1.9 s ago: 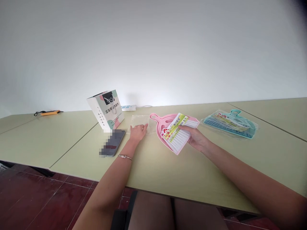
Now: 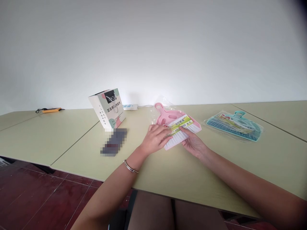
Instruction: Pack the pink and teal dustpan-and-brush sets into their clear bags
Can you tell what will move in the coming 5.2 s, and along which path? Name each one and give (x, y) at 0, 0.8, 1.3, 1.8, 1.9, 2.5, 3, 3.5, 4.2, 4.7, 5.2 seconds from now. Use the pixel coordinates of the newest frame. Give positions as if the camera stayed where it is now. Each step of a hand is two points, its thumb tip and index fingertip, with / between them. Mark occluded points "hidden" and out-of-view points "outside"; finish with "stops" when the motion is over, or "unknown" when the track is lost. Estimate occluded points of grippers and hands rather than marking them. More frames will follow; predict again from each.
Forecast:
pink dustpan: (176, 125) (175, 123) (174, 127) (175, 129) (175, 129) (169, 126) (169, 130) (173, 138) (166, 129) (161, 125) (168, 134)
pink brush with white bristles: (175, 125) (174, 123) (174, 127) (175, 129) (175, 129) (169, 126) (168, 130) (172, 138) (166, 129) (161, 124) (168, 134)
yellow-green label card: (179, 125) (174, 124) (173, 128) (175, 130) (175, 130) (170, 128) (169, 131) (173, 140) (166, 130) (162, 129) (167, 138)
clear plastic bag: (168, 118) (162, 118) (163, 121) (167, 122) (167, 122) (163, 122) (165, 124) (170, 132) (164, 126) (160, 121) (167, 130)
left hand: (171, 137)/(172, 133) (167, 134)/(166, 128) (165, 135)/(166, 131) (165, 132)/(165, 135) (164, 130)/(165, 134) (156, 125)/(158, 131) (157, 126)/(160, 129) (162, 129)/(164, 134) (151, 128)/(155, 129) (150, 125)/(154, 126) (156, 130)/(159, 134)
right hand: (178, 127)/(178, 123) (181, 124)/(180, 124) (183, 128)/(180, 124) (181, 128)/(179, 129) (182, 128)/(179, 128) (184, 126)/(180, 123) (184, 125)/(182, 128) (182, 125)/(181, 132) (183, 122)/(177, 125) (179, 129)/(175, 127) (181, 123)/(172, 126)

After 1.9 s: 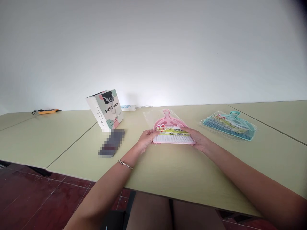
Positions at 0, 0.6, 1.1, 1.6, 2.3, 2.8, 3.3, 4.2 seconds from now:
pink dustpan: (172, 129) (167, 127) (166, 130) (170, 138) (163, 130) (159, 125) (165, 134) (173, 143)
pink brush with white bristles: (172, 129) (167, 127) (166, 130) (170, 138) (163, 130) (159, 125) (165, 134) (172, 143)
yellow-green label card: (172, 130) (167, 128) (166, 131) (171, 140) (163, 130) (160, 130) (164, 138) (169, 147)
clear plastic bag: (164, 123) (161, 122) (163, 125) (168, 132) (161, 127) (158, 122) (164, 131) (170, 140)
left hand: (162, 131)/(162, 135) (153, 126)/(155, 131) (155, 127)/(157, 130) (159, 130)/(162, 134) (149, 129)/(152, 130) (148, 125)/(152, 127) (153, 130)/(157, 134) (161, 145)/(163, 140)
right hand: (179, 128)/(176, 128) (181, 127)/(177, 124) (181, 126)/(179, 128) (179, 125)/(178, 132) (180, 123)/(174, 125) (176, 130)/(172, 128) (178, 124)/(169, 126) (178, 128)/(177, 132)

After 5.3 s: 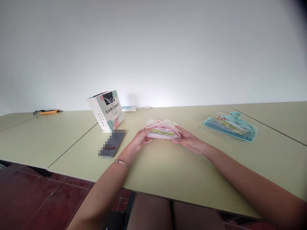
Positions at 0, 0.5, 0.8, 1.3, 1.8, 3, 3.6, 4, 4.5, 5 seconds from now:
pink dustpan: (162, 130) (162, 127) (163, 126) (166, 127) (166, 128) (173, 138) (178, 138) (187, 133) (175, 132) (171, 133)
pink brush with white bristles: (162, 130) (162, 127) (163, 126) (166, 127) (166, 128) (173, 138) (177, 138) (187, 133) (175, 132) (171, 133)
yellow-green label card: (162, 132) (162, 128) (163, 126) (166, 127) (166, 128) (172, 140) (177, 138) (187, 132) (176, 132) (172, 133)
clear plastic bag: (162, 128) (162, 126) (163, 127) (167, 129) (167, 129) (175, 142) (180, 140) (188, 135) (177, 134) (172, 137)
left hand: (153, 129)/(154, 130) (152, 132)/(153, 128) (151, 129)/(149, 130) (158, 147)/(156, 129) (153, 131)/(154, 134) (161, 147)/(158, 137) (161, 141)/(156, 133) (154, 130)/(156, 131) (154, 130)/(157, 136) (159, 133)/(159, 131)
right hand: (172, 141)/(170, 126) (176, 133)/(175, 126) (176, 133)/(178, 128) (184, 144)/(176, 130) (177, 131)/(177, 135) (185, 149)/(191, 142) (186, 142)/(196, 139) (198, 131)/(204, 129) (187, 132)/(189, 130) (181, 147)/(188, 152)

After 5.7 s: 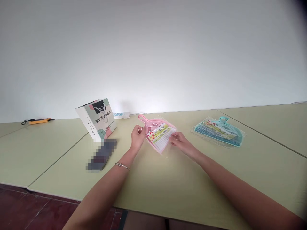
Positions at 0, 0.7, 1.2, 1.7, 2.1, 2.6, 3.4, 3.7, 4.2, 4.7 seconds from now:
pink dustpan: (159, 133) (154, 136) (153, 139) (149, 146) (158, 152) (160, 154) (158, 151) (157, 152) (158, 152) (162, 141)
pink brush with white bristles: (158, 132) (154, 135) (152, 139) (149, 146) (157, 151) (159, 153) (158, 150) (157, 150) (158, 151) (161, 141)
yellow-green label card: (159, 133) (157, 142) (159, 145) (158, 154) (172, 154) (174, 156) (189, 141) stops
clear plastic bag: (160, 135) (155, 136) (153, 136) (151, 134) (150, 132) (149, 139) (145, 135) (144, 139) (144, 144) (154, 132)
left hand: (146, 127)/(142, 132) (137, 123)/(139, 130) (136, 123)/(136, 129) (132, 123)/(133, 130) (142, 128)/(140, 132) (154, 138)/(152, 139) (144, 126)/(145, 134) (147, 131)/(148, 130) (148, 128)/(150, 131) (140, 126)/(142, 127)
right hand: (168, 137)/(172, 136) (165, 141)/(167, 136) (165, 143)/(164, 138) (161, 144)/(160, 140) (165, 143)/(165, 141) (165, 143)/(167, 139) (164, 140)/(165, 141) (164, 141)/(166, 136) (165, 142)/(162, 129) (171, 135)/(175, 134)

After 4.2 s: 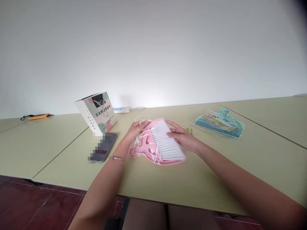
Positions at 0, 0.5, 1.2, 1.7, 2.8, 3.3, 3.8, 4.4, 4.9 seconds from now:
pink dustpan: (159, 144) (162, 134) (166, 125) (161, 128) (167, 125) (158, 137) (166, 124) (162, 133) (132, 118)
pink brush with white bristles: (159, 142) (162, 134) (165, 125) (160, 127) (166, 124) (157, 137) (165, 123) (160, 132) (186, 109)
clear plastic bag: (145, 136) (155, 124) (169, 115) (161, 115) (170, 127) (149, 137) (122, 126) stops
left hand: (149, 121)/(151, 124) (141, 119)/(142, 120) (154, 127)/(150, 134) (141, 116)/(144, 119) (149, 121)/(149, 125) (139, 123)/(139, 128) (140, 116)/(141, 114) (161, 133)/(158, 124) (135, 114)/(127, 111)
right hand: (166, 133)/(163, 122) (172, 127)/(176, 126) (174, 125)/(184, 126) (171, 128)/(174, 122) (175, 127)/(181, 124) (168, 133)/(168, 126) (177, 127)/(182, 122) (163, 135)/(162, 128) (179, 121)/(177, 121)

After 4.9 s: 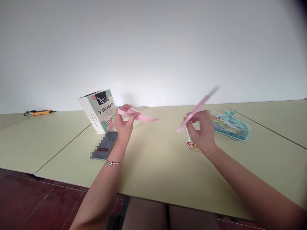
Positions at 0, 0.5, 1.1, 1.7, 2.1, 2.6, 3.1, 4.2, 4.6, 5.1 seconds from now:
pink dustpan: (136, 116) (144, 124) stops
pink brush with white bristles: (199, 107) (165, 132) stops
yellow-green label card: (193, 142) (193, 142) (193, 142) (193, 142) (193, 142) (211, 188) (209, 140) stops
teal dustpan-and-brush set: (228, 126) (228, 126) (225, 124) (224, 125) (209, 111) (192, 114) (187, 113) (152, 126) (154, 128) (204, 111)
yellow-green label card: (227, 123) (227, 123) (223, 120) (224, 122) (209, 108) (193, 111) (188, 113) (152, 123) (154, 124) (202, 113)
clear plastic bag: (227, 127) (227, 127) (223, 125) (223, 125) (208, 115) (191, 116) (187, 115) (152, 128) (153, 128) (129, 110)
left hand: (139, 111)/(132, 109) (143, 125)/(142, 125) (141, 132)/(146, 130) (142, 131)/(147, 130) (142, 123)/(146, 120) (210, 193)/(214, 189) (184, 133)/(187, 130) (137, 121)/(134, 123) (140, 122)/(136, 125) (115, 117)/(113, 123)
right hand: (185, 121)/(184, 120) (168, 138)/(158, 134) (220, 129)/(226, 129) (230, 130)/(248, 123) (223, 116)/(232, 111) (210, 115)/(217, 114) (205, 113)/(211, 111) (171, 127)/(171, 132) (169, 127)/(168, 126) (213, 113)/(219, 111)

